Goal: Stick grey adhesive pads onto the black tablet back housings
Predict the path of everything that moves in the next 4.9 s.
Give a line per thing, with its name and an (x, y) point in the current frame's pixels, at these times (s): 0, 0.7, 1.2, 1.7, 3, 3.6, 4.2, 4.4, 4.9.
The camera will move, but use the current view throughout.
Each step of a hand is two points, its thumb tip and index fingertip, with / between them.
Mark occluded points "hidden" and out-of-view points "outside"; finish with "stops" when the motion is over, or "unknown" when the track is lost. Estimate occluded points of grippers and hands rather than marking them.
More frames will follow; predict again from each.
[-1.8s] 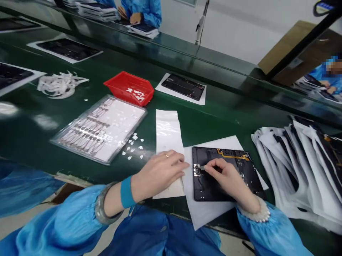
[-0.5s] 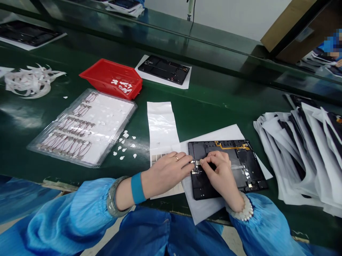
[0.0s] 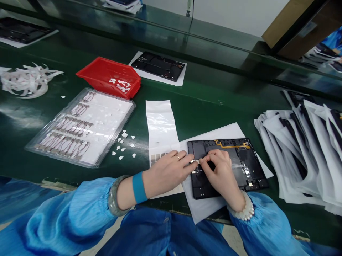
small coin motor with wires: hidden hidden hidden hidden hidden (88, 141) (69, 150) (79, 148) (92, 145)
left hand: (189, 168)/(196, 163) (193, 171)/(195, 163) (194, 171)/(198, 163) (194, 172)/(198, 156) (76, 144)/(81, 147) (91, 141)/(94, 141) (63, 157)/(73, 146) (71, 154)/(82, 145) (78, 144)/(90, 141)
right hand: (201, 160)/(202, 166) (214, 153)/(216, 159) stops

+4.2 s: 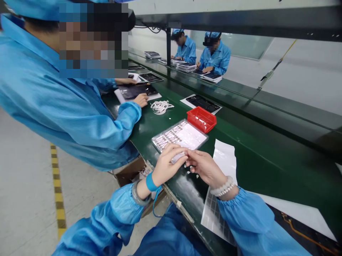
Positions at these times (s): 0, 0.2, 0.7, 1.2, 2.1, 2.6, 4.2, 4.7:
black tablet back housing: (302, 236) (302, 236) (302, 236) (302, 236) (302, 236) outside (250, 129) (250, 129)
black tablet back housing: outside outside outside outside outside outside (313, 166) (334, 208)
white protective sheet: outside outside outside outside outside outside (308, 165) (317, 212)
small coin motor with wires: (186, 153) (188, 154) (191, 155) (248, 203) outside outside hidden hidden
left hand: (187, 156)/(190, 152) (186, 155)/(189, 153) (187, 151)/(188, 151) (248, 206)/(241, 208) outside outside unknown
right hand: (186, 150)/(186, 155) (185, 156)/(186, 160) (194, 158)/(192, 163) (253, 205)/(247, 208) outside outside outside outside/(339, 239)

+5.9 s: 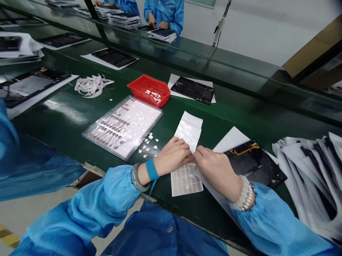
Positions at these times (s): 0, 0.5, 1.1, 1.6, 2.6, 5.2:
grey adhesive pad: (193, 156) (230, 173) (228, 176) (228, 176) (231, 175) (231, 175)
small coin motor with wires: hidden (122, 143) (122, 143) (122, 143) (122, 143) (116, 132)
left hand: (194, 159)/(188, 158) (211, 183)/(219, 176) (214, 181)/(218, 180) (214, 183)/(219, 179) (219, 186)/(222, 180) (118, 134)/(119, 140)
right hand: (198, 157)/(198, 163) (230, 172)/(232, 177) (227, 175)/(226, 181) (227, 174)/(226, 181) (238, 168)/(234, 168) unknown

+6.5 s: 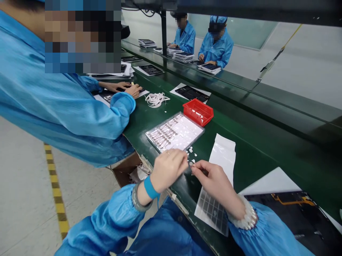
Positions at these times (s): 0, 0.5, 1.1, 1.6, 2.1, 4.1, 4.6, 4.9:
black tablet back housing: (289, 222) (289, 222) (289, 222) (289, 222) (300, 228) (264, 127) stops
black tablet back housing: outside outside outside outside outside hidden (331, 187) (301, 233)
white protective sheet: hidden outside outside outside outside hidden (320, 193) (305, 248)
small coin motor with wires: (190, 164) (247, 202) outside outside (326, 253) hidden hidden hidden
left hand: (183, 154)/(184, 155) (251, 204)/(240, 210) (268, 254)/(266, 247) outside/(268, 248) outside/(268, 248) unknown
right hand: (193, 168)/(193, 174) (250, 204)/(247, 208) outside outside outside unknown

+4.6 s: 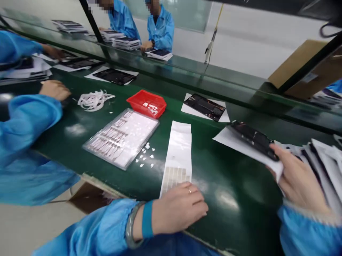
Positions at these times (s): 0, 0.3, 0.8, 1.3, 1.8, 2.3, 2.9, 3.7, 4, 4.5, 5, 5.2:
black tablet back housing: (252, 140) (243, 181) (238, 181) stops
white protective sheet: (247, 147) (246, 190) (240, 188) stops
grey adhesive pad: hidden hidden (189, 173) (184, 173) (183, 168) (220, 188) (215, 188) stops
left hand: (205, 213)/(202, 211) (179, 174)/(179, 169) (186, 172)/(182, 170) (185, 175)/(182, 167) (185, 170)/(182, 166) (205, 188)/(206, 184) (207, 189)/(209, 189) (208, 197)/(218, 187) (208, 201)/(217, 187) (210, 200)/(215, 187) (216, 191)/(214, 190) (216, 196)/(214, 187)
right hand: (276, 150)/(267, 143) (256, 214)/(253, 205) (201, 178)/(198, 181) (206, 171)/(205, 174) (187, 170)/(185, 172) (224, 185)/(226, 190) (220, 183)/(220, 190) (219, 183)/(219, 190) (219, 183)/(219, 190) (218, 183)/(218, 189) (232, 177)/(228, 178) (228, 176)/(225, 178)

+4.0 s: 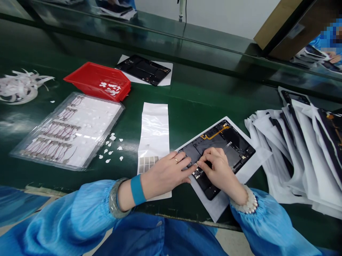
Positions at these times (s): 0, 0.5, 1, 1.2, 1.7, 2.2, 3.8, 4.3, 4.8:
small coin motor with wires: hidden hidden hidden hidden hidden hidden (50, 149) (77, 171) (82, 161)
left hand: (189, 180)/(197, 165) (191, 179)/(195, 166) (196, 170)/(194, 169) (196, 174)/(194, 166) (197, 174)/(194, 167) (199, 176)/(193, 165) (52, 151)/(59, 156) (82, 186)/(84, 182) (60, 171)/(71, 160)
right hand: (199, 161)/(200, 167) (199, 161)/(199, 167) (212, 152)/(209, 154) (209, 153)/(206, 155) stops

